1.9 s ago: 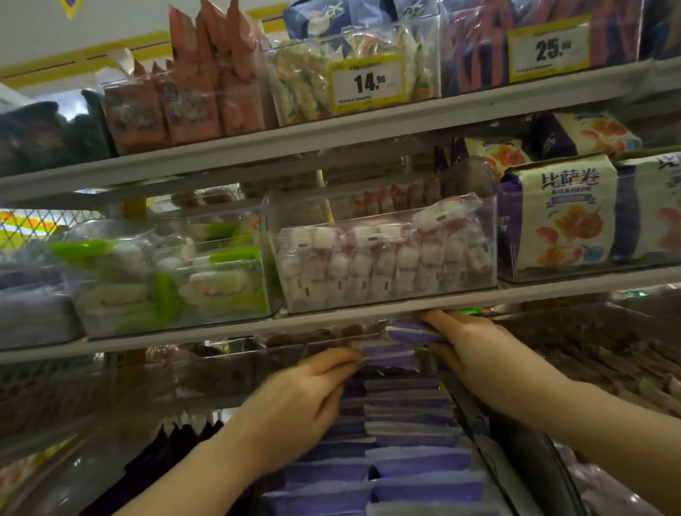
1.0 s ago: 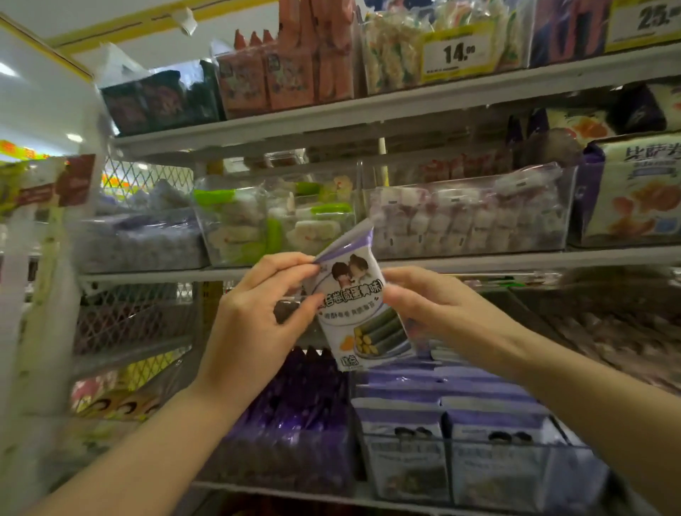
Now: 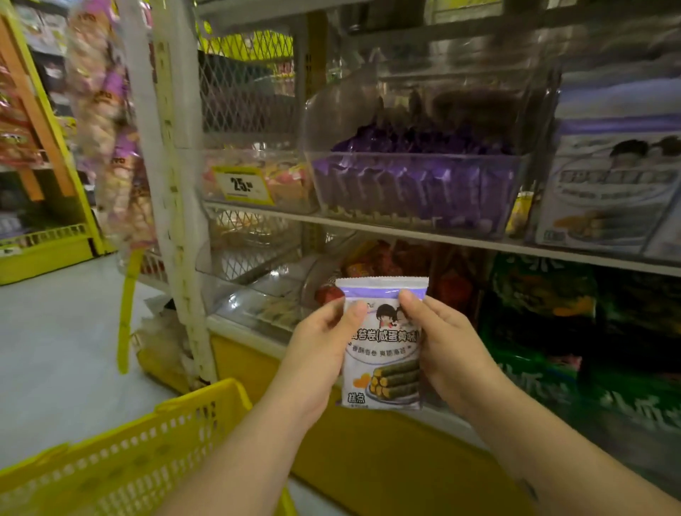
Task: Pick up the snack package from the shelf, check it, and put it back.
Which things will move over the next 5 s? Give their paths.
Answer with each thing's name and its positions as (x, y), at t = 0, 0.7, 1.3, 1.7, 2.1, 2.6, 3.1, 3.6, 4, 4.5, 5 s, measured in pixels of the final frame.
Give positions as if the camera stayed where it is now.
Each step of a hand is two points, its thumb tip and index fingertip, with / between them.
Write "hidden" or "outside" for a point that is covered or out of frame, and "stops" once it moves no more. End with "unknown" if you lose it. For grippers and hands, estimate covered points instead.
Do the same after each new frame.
white and purple seaweed roll packet: (382, 344) (377, 368) (385, 343) (374, 334) (387, 357) (379, 354) (348, 318) (341, 313) (345, 319) (366, 340) (383, 332)
left hand: (369, 303)/(381, 303) (346, 305)/(365, 315) (360, 350)/(381, 337) (377, 339)/(385, 321) (394, 388)/(406, 340) (356, 327)/(363, 291) (318, 310)/(316, 279) (316, 301)/(305, 273) (335, 317)/(315, 280) (347, 330)/(369, 302) (387, 380)/(373, 281)
right hand: (399, 295)/(373, 300) (403, 299)/(373, 325) (392, 339)/(371, 354) (383, 341)/(375, 322) (403, 329)/(394, 290) (394, 312)/(384, 288) (367, 378)/(364, 300) (379, 359)/(365, 307) (364, 367)/(359, 320) (365, 364)/(360, 318) (385, 345)/(382, 316)

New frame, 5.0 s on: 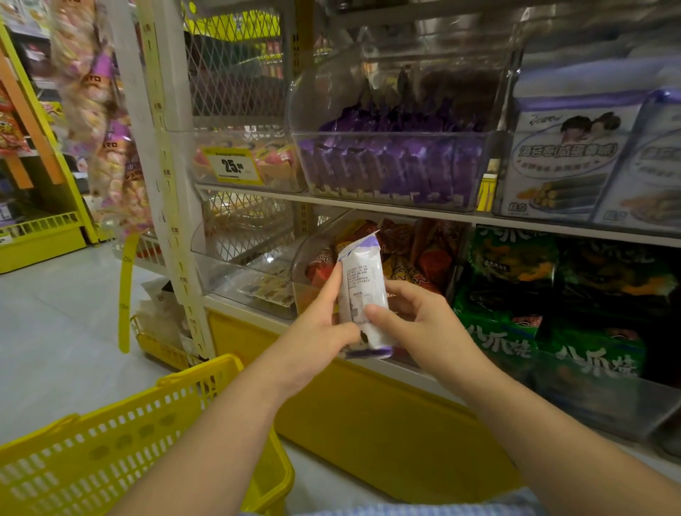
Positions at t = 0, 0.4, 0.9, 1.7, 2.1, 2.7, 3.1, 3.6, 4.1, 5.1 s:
white and purple seaweed roll packet: (364, 297) (456, 210) outside outside hidden hidden hidden hidden hidden hidden
white and purple seaweed roll packet: hidden hidden hidden hidden hidden hidden outside outside outside (365, 331)
left hand: (367, 338)/(355, 253) (455, 264)/(486, 182) outside (653, 42)/(648, 52) (657, 37)/(656, 47) outside outside outside outside (337, 269)/(359, 278)
right hand: (365, 307)/(362, 282) (507, 190)/(521, 111) unknown

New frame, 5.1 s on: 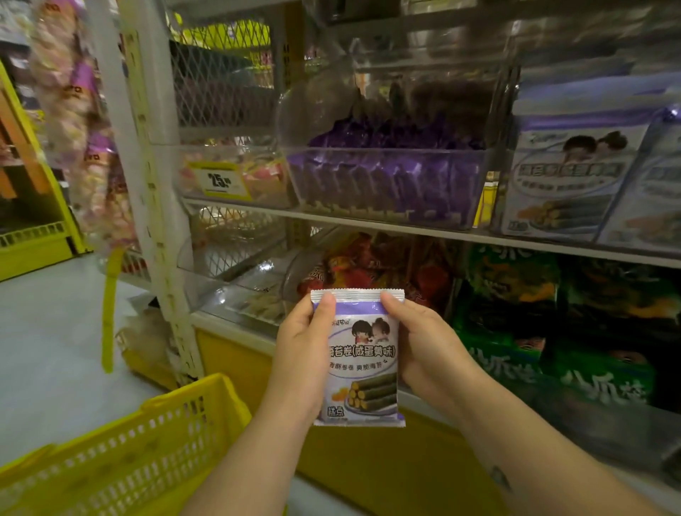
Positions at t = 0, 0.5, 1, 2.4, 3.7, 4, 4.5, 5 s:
white and purple seaweed roll packet: (360, 357) (365, 320) (383, 304) (343, 316) (366, 335) (373, 323) (486, 249) hidden
left hand: (330, 291)/(353, 301) (351, 327)/(360, 310) (361, 354)/(356, 298) (332, 315)/(348, 310) (361, 375)/(337, 283) (381, 342)/(353, 278) (467, 247)/(474, 232) outside
right hand: (375, 294)/(350, 306) (384, 321)/(364, 331) (400, 298)/(380, 307) (374, 354)/(363, 326) (364, 346)/(345, 324) (375, 322)/(351, 307) (509, 318)/(537, 188) outside

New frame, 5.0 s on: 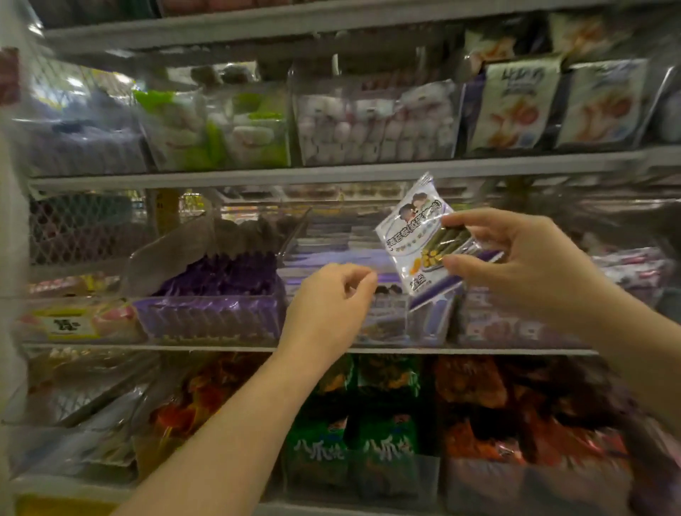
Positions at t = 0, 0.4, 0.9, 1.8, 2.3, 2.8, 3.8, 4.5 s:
white and purple seaweed roll packet: (428, 241) (428, 241) (421, 267) (415, 279) (424, 280) hidden hidden hidden
white and purple seaweed roll packet: hidden hidden hidden hidden hidden (436, 292) (434, 199) (207, 398)
left hand: (374, 270)/(385, 279) (395, 269)/(400, 252) (382, 268)/(396, 247) (376, 290)/(389, 268) (377, 291)/(392, 270) (379, 295)/(394, 270) (378, 259)/(390, 233) (192, 386)/(200, 362)
right hand: (435, 262)/(430, 217) (425, 225)/(424, 221) (403, 257)/(411, 246) (406, 278)/(409, 260) (417, 248)/(416, 251) (417, 285)/(420, 269) (434, 171)/(419, 170) (194, 383)/(202, 347)

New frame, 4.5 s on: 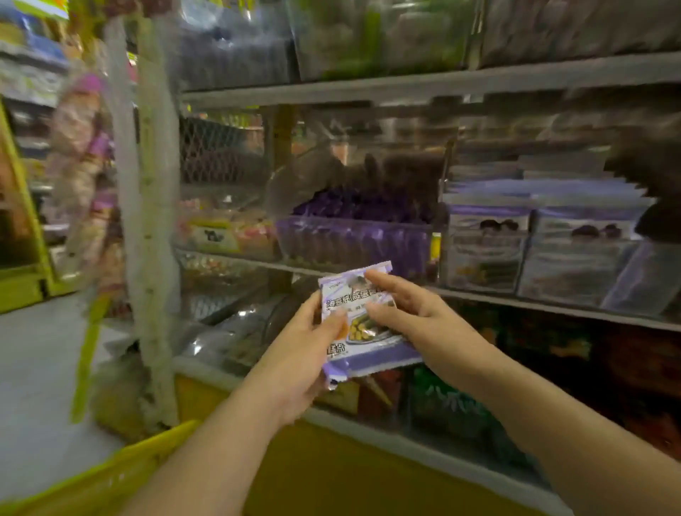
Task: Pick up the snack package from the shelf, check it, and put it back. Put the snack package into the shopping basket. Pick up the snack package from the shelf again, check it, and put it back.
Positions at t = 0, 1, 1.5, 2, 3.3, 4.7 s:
white and purple seaweed roll packet: (364, 322) (329, 362) (279, 362) (263, 345) outside hidden
left hand: (347, 307)/(351, 284) (300, 355)/(302, 366) (254, 345)/(257, 356) (237, 369)/(240, 352) outside (405, 234)/(434, 224)
right hand: (361, 303)/(357, 269) (334, 346)/(332, 341) (275, 359)/(294, 328) (252, 368)/(268, 324) (208, 492)/(205, 466) (436, 249)/(418, 242)

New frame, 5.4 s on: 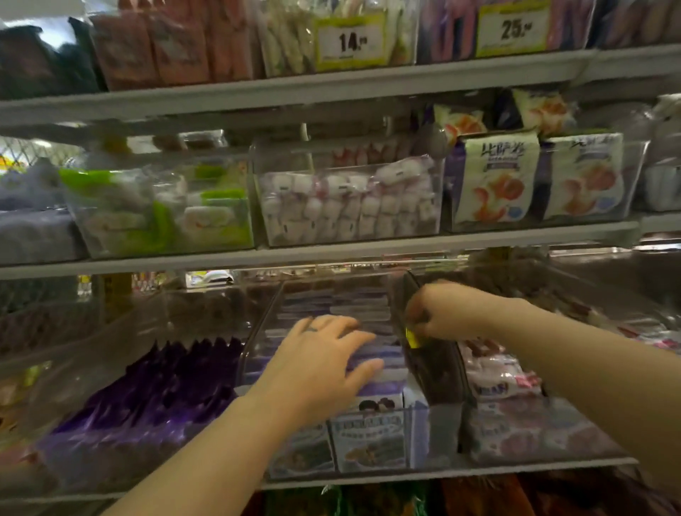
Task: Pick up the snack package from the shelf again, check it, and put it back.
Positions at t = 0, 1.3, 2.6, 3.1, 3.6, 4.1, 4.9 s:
white and purple seaweed roll packet: hidden (407, 297) outside outside outside outside outside
left hand: (378, 356)/(375, 325) (378, 362)/(373, 338) outside outside outside outside outside
right hand: (415, 329)/(410, 328) (398, 296)/(394, 274) outside outside outside outside outside

